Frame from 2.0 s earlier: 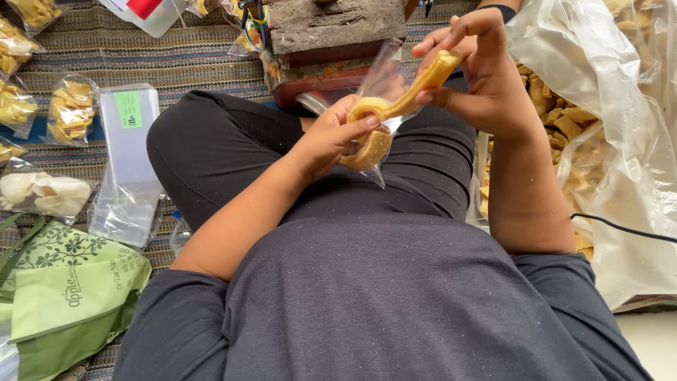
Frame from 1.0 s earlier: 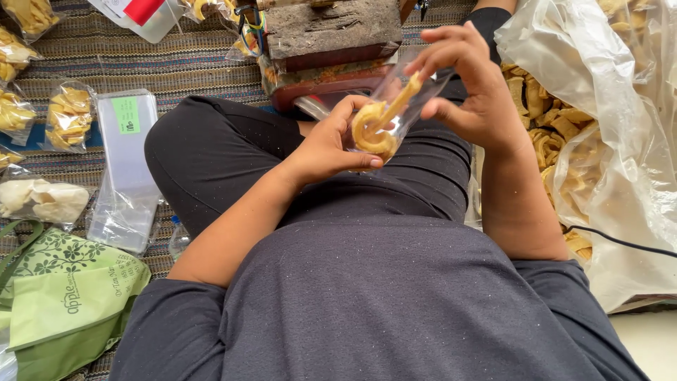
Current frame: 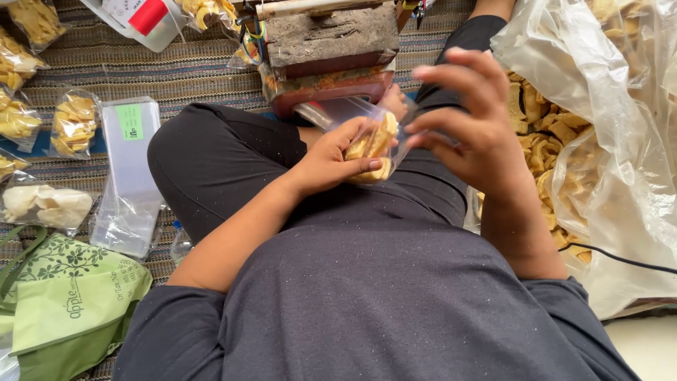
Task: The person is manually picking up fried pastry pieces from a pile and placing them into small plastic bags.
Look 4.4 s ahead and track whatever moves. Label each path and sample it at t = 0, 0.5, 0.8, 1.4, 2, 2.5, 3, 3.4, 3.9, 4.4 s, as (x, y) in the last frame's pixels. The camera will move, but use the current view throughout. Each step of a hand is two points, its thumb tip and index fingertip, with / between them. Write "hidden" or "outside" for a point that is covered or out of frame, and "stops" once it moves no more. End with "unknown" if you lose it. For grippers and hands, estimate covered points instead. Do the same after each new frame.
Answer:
small clear plastic bag with pastries: (379, 146) (386, 149) (389, 145) (391, 145) (387, 157) (379, 144) (377, 148) (371, 155) (365, 157) (364, 155)
long fried pastry strip: (381, 141) (384, 149) (393, 149) (391, 151) (389, 162) (383, 146) (384, 148) (385, 158) hidden hidden
left hand: (378, 167)/(385, 133) (385, 175)/(382, 124) (380, 166)/(383, 127) (382, 171)/(381, 116) (376, 173)/(375, 135) (384, 168)/(380, 129) (382, 170)/(380, 134) (381, 178)/(380, 141) (391, 176)/(385, 149) (389, 174)/(384, 146)
right hand: (400, 144)/(414, 135) (441, 122)/(437, 123) (418, 138)/(422, 136) (416, 161)/(421, 136) (413, 164)/(416, 153) (438, 134)/(436, 107) (428, 155)/(410, 133) (404, 159)/(409, 153) (395, 157)/(402, 152) (391, 157)/(399, 154)

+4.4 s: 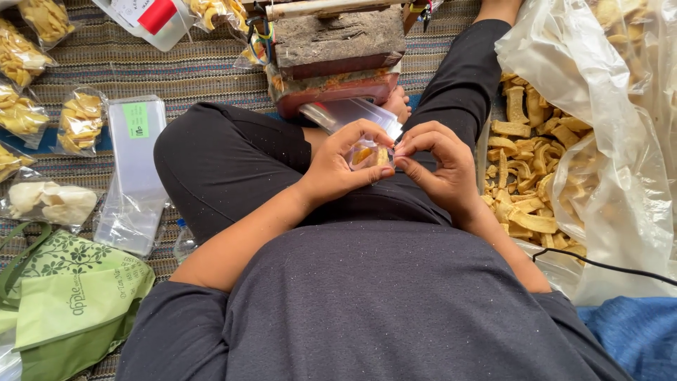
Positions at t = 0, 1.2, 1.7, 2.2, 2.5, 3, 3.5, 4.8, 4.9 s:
small clear plastic bag with pastries: (369, 156) (378, 166) (374, 152) (372, 155) (377, 158) (384, 142) (404, 154) (397, 142) (389, 147)
long fried pastry strip: hidden hidden hidden hidden hidden hidden (407, 157) (404, 130) (396, 140)
left hand: (393, 175)/(389, 147) (405, 186)/(402, 155) (398, 172)/(395, 141) (395, 173)/(392, 144) (399, 177)/(394, 146) (393, 194)/(380, 88) (377, 182)/(390, 137) (385, 181)/(383, 114) (386, 179)/(383, 129)
right hand: (396, 158)/(403, 154) (407, 173)/(410, 169) (400, 162)/(404, 157) (397, 160)/(402, 156) (403, 151)/(409, 150) (428, 144)/(430, 144) (449, 144)/(449, 140) (426, 123)/(420, 107) (413, 137)/(411, 127)

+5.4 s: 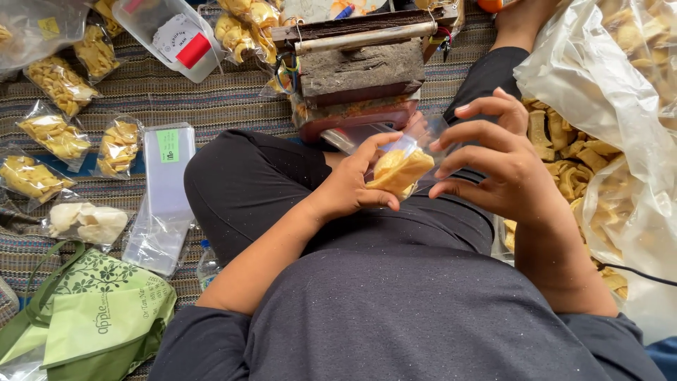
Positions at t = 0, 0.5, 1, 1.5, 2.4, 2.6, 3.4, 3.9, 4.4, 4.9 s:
small clear plastic bag with pastries: (402, 167) (408, 162) (412, 170) (403, 184) (393, 183) (395, 177) (384, 159) (368, 119) (371, 109) (372, 106)
long fried pastry strip: (406, 174) (404, 177) hidden hidden hidden hidden hidden (368, 124) (371, 112) (370, 110)
left hand: (395, 212)/(400, 136) (401, 191)/(402, 145) (398, 197)/(396, 126) (387, 173)/(385, 166) (370, 159)/(371, 153) (373, 155)/(384, 153) (370, 149)/(365, 149) (348, 75)/(348, 78) (339, 62)/(336, 71) (340, 56)/(333, 71)
right hand: (430, 195)/(447, 179) (469, 159)/(491, 121) (438, 172)/(448, 167) (451, 186)/(460, 180) (437, 174)/(439, 180) (442, 162)/(431, 149) (416, 152)/(426, 153) (406, 80)/(404, 83) (399, 59)/(401, 64) (400, 54)/(402, 60)

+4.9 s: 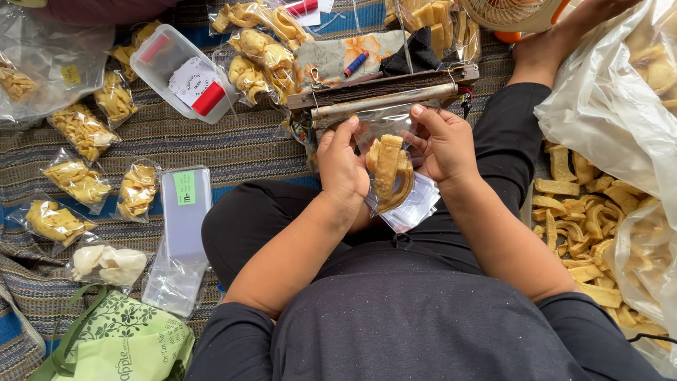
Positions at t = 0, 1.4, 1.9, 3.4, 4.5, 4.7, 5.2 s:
small clear plastic bag with pastries: (388, 161) (385, 184) (380, 217) hidden hidden hidden hidden
small clear plastic bag: hidden hidden hidden hidden (424, 196) (412, 209) (370, 236)
left hand: (355, 116)/(349, 129) (372, 171)/(368, 173) (366, 193)/(367, 196) (362, 199)/(369, 199) (378, 197)/(390, 195) (402, 226)/(403, 215) (383, 216)/(389, 204)
right hand: (415, 109)/(418, 113) (432, 164)/(429, 161) (440, 199)/(447, 198) (425, 197)/(434, 184) (466, 179)/(455, 188) (447, 185)/(441, 195) (557, 186)/(571, 162)

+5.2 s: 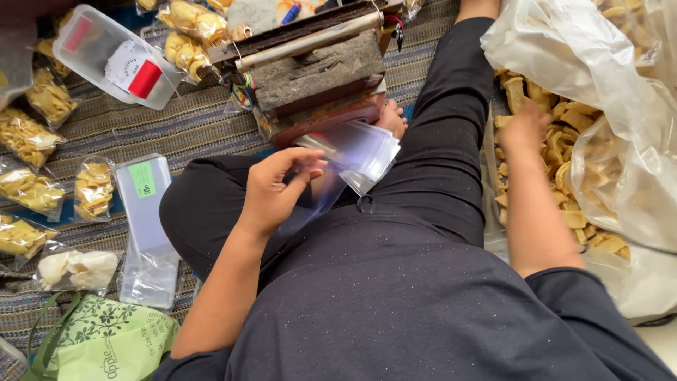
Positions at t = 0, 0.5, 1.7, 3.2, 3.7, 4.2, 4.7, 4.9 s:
small clear plastic bag: (314, 193) (320, 177) (349, 204) (345, 208) (347, 198) (339, 156) (327, 143) (337, 148)
pair of flat fried pastry pieces: hidden hidden (371, 186) (375, 189) (352, 196) (337, 168) (336, 164) (342, 164)
left hand: (325, 171)/(328, 157) (315, 161)/(322, 135) (364, 202)/(353, 160) (358, 215)/(359, 164) (359, 204)/(352, 143) (345, 194)/(330, 140) (344, 186)/(341, 149) (346, 187)/(344, 160)
right hand: (512, 127)/(522, 101) (496, 141)/(515, 109) (378, 207)/(402, 180) (403, 181)/(421, 163) (372, 178)/(376, 177) (452, 139)/(442, 114) (521, 147)/(529, 141) (545, 142)/(543, 133)

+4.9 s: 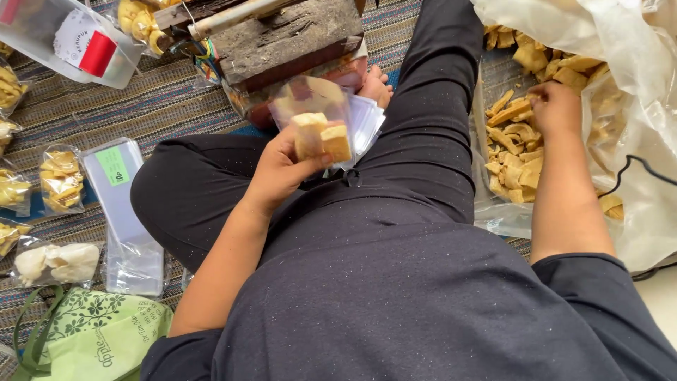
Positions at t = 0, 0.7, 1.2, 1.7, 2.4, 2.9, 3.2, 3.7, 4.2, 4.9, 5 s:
small clear plastic bag: (314, 122) (320, 120) (326, 120) (353, 146) (337, 157) (334, 145) (327, 134) (325, 135) (327, 130) (328, 145) (328, 147)
pair of flat fried pastry pieces: (320, 140) (323, 138) (328, 137) (340, 158) (328, 158) (330, 159) (331, 157) (328, 155) (328, 150) (325, 161) (324, 163)
slender fried pastry strip: hidden hidden hidden (418, 87) (336, 157) (317, 158) (319, 144) (316, 145) (314, 141) hidden hidden
short fried pastry chunk: hidden hidden hidden hidden hidden hidden hidden hidden (513, 120) (442, 193) (457, 342)
small curved pastry scrap: hidden hidden hidden hidden hidden hidden hidden hidden hidden (365, 222) (334, 195)
left hand: (326, 164)/(323, 135) (326, 161)/(323, 126) (331, 160)/(325, 123) (335, 178)/(338, 146) (345, 178)/(335, 148) (342, 179)/(335, 143) (351, 169)/(332, 122) (343, 162)/(329, 122) (347, 158)/(329, 121) (335, 176)/(327, 141) (335, 180)/(328, 146)
right hand: (536, 101)/(533, 92) (529, 138)/(509, 128) (507, 130)/(518, 125) (441, 77)/(495, 56) (337, 171)/(345, 140) (497, 84)/(497, 66) (496, 147)/(485, 121) (515, 143)/(509, 128) (503, 128)/(511, 112) (434, 224)/(434, 198) (457, 327)/(449, 327)

